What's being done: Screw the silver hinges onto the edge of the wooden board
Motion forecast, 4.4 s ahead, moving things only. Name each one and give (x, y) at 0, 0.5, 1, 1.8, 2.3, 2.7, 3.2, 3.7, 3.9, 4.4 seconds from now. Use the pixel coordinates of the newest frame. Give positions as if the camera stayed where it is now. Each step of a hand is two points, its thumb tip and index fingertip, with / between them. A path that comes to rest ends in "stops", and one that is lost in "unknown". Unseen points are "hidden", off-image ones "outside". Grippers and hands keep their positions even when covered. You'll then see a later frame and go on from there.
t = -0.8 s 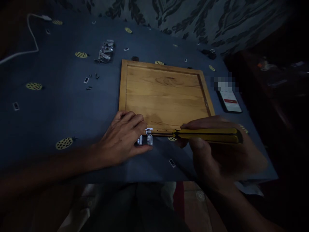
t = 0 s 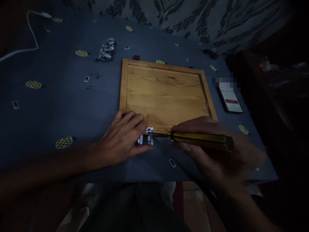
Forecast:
yellow and black screwdriver: (186, 137) (207, 135) (188, 134) (184, 134) (222, 134) (192, 136) (185, 137) (183, 138) (183, 138) (191, 133)
right hand: (173, 140)/(173, 132) (191, 134)/(195, 129) (176, 134)/(177, 130) (172, 137)/(169, 133) (199, 132)/(200, 121) (179, 136)/(180, 130) (172, 137)/(170, 134) (170, 141)/(167, 136) (171, 140)/(168, 135) (180, 134)/(180, 127)

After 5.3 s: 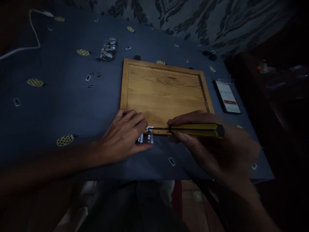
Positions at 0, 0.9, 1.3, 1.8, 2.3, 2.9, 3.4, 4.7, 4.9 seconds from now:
yellow and black screwdriver: (182, 129) (190, 133) (187, 134) (188, 135) (188, 135) (196, 135) (188, 132) (190, 129) (188, 128)
right hand: (170, 131)/(169, 125) (180, 134)/(180, 128) (176, 136)/(176, 130) (177, 135)/(178, 132) (177, 135)/(179, 131) (184, 134)/(184, 129) (177, 131)/(178, 128) (181, 127)/(182, 125) (179, 126)/(181, 124)

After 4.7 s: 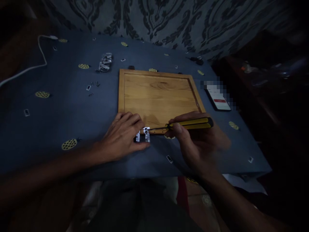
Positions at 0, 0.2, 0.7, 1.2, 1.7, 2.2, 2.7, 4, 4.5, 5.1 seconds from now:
yellow and black screwdriver: (179, 125) (177, 124) (170, 123) (172, 122) (170, 123) (171, 121) (182, 120) (173, 122) (186, 124) (188, 131)
left hand: (148, 142)/(142, 130) (148, 143)/(142, 130) (148, 143)/(142, 131) (147, 142)/(142, 130) (147, 142)/(142, 130) (147, 142)/(144, 129) (147, 142)/(143, 129) (148, 142)/(142, 129) (148, 143)/(143, 129) (138, 115)/(140, 119)
right hand: (172, 124)/(172, 122) (170, 123)/(171, 121) (160, 125)/(161, 122) (160, 124)/(163, 125) (155, 123)/(165, 126) (156, 121)/(167, 126) (170, 120)/(172, 121) (156, 118)/(170, 126) (172, 119)/(179, 127) (173, 124)/(178, 134)

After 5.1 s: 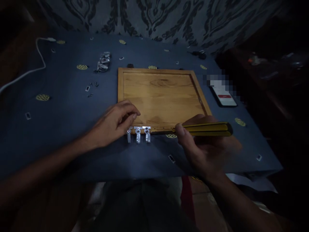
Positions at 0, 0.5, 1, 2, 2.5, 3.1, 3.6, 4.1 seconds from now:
yellow and black screwdriver: (189, 130) (186, 128) (186, 127) (180, 125) (174, 123) (169, 122) (191, 122) (179, 127)
left hand: (137, 115)/(140, 119) (138, 151)/(144, 127) (140, 143)/(139, 131) (149, 142)/(145, 129) stops
right hand: (174, 124)/(180, 133) (171, 122)/(176, 130) (172, 122)/(179, 131) (167, 120)/(173, 129) (160, 120)/(166, 127) (154, 120)/(162, 128) (169, 117)/(169, 123) (164, 122)/(167, 129)

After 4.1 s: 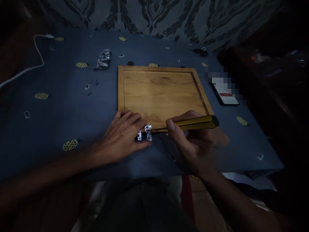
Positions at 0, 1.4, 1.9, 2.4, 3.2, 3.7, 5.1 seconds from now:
yellow and black screwdriver: (180, 126) hidden (175, 124) (176, 124) (173, 102) (159, 88) (159, 88)
left hand: (150, 141)/(144, 129) (141, 142)/(137, 130) (141, 142)/(136, 131) (144, 144)/(137, 129) (118, 95)/(116, 100) (93, 81)/(98, 82) (100, 73)/(97, 66)

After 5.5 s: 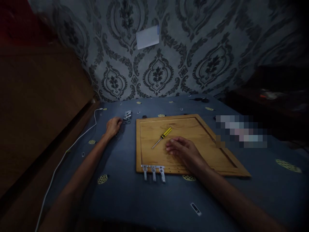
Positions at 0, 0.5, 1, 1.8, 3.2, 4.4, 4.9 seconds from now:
silver hinge: hidden (123, 120) (135, 129) (157, 143) (175, 165) (174, 176) (176, 176)
right hand: (167, 139)/(171, 142) (167, 140)/(171, 142) (149, 141)/(152, 142) (163, 143)/(161, 145) (181, 169)/(178, 159) (174, 186)/(174, 193) (177, 186)/(177, 191)

